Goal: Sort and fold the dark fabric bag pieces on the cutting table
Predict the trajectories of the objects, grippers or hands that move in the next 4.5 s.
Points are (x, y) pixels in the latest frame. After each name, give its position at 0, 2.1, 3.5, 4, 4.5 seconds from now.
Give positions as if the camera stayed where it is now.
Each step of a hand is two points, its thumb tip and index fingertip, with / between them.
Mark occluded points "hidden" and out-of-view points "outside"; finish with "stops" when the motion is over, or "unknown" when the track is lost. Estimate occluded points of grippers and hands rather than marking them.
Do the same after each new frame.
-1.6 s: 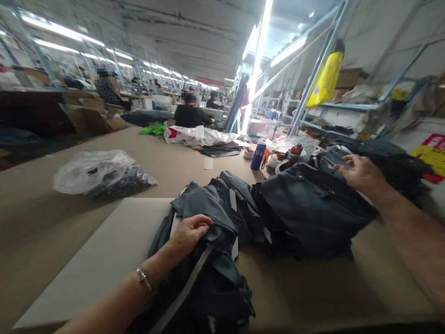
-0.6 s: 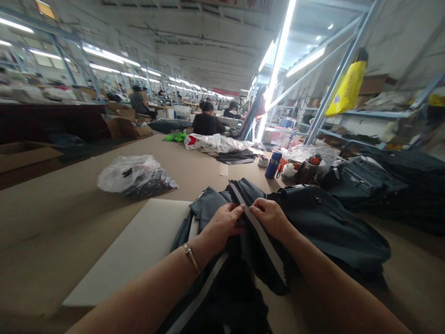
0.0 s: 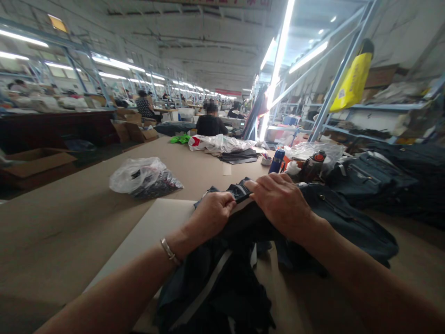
dark zippered bag piece: (247, 221) (231, 238) (247, 220) (252, 231) (290, 226)
left hand: (235, 203)/(232, 212) (187, 228)/(188, 237) (219, 216)/(219, 206) (198, 208)/(195, 206) (197, 227)/(193, 228)

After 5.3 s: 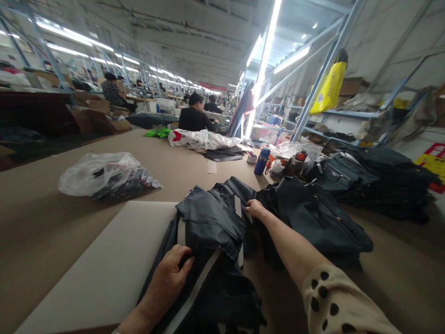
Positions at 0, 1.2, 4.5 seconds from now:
dark zippered bag piece: (243, 199) (226, 221) (324, 213)
left hand: (192, 257)/(191, 255) (225, 209)/(227, 204) (189, 240)/(185, 240)
right hand: (245, 207)/(246, 206) (226, 208)/(230, 185) (330, 186)/(330, 183)

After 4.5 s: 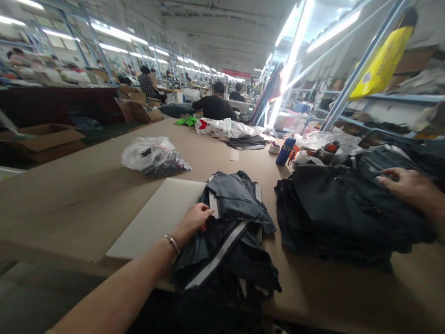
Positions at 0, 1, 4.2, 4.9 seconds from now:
dark zippered bag piece: (236, 197) (236, 196) hidden (337, 205)
dark zippered bag piece: (226, 260) (226, 260) (226, 260) (229, 235)
left hand: (215, 212)/(212, 212) (234, 204)/(233, 196) (211, 208)/(207, 206) (224, 243)/(224, 244)
right hand: (363, 178)/(364, 174) (252, 191)/(250, 203) unknown

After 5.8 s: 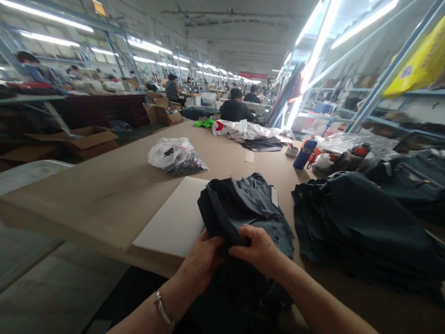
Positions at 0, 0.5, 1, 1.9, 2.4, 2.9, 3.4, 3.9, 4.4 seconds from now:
dark zippered bag piece: (226, 232) (222, 236) (230, 241) (229, 251) (298, 215) (382, 228) (367, 237) (389, 235) (389, 235)
dark zippered bag piece: hidden hidden hidden hidden hidden (258, 247) (258, 247) (270, 248) (281, 236)
left hand: (230, 233)/(230, 227) (226, 270)/(240, 254) (216, 225)/(199, 234) (229, 202)/(229, 208) unknown
right hand: (233, 250)/(243, 249) (263, 212)/(259, 214) (259, 265)/(266, 276) (260, 198)/(259, 203) (330, 172)/(331, 183) unknown

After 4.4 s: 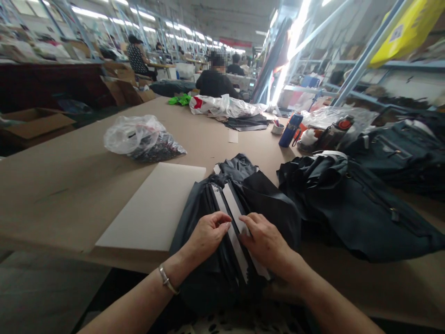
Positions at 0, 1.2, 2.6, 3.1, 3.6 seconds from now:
dark zippered bag piece: (264, 218) (278, 196) (121, 272) (192, 244) (296, 176)
left hand: (230, 224)/(232, 225) (256, 187)/(251, 196) (137, 228)/(143, 232) unknown
right hand: (244, 233)/(241, 222) (271, 187)/(270, 175) unknown

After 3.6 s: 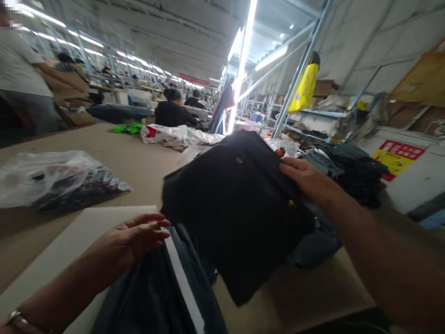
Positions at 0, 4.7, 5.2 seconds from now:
dark zippered bag piece: (240, 209) (302, 222) (302, 222)
dark zippered bag piece: (163, 288) outside (147, 242)
right hand: (276, 168)/(273, 172) (150, 228)/(168, 230) (206, 201)/(212, 214)

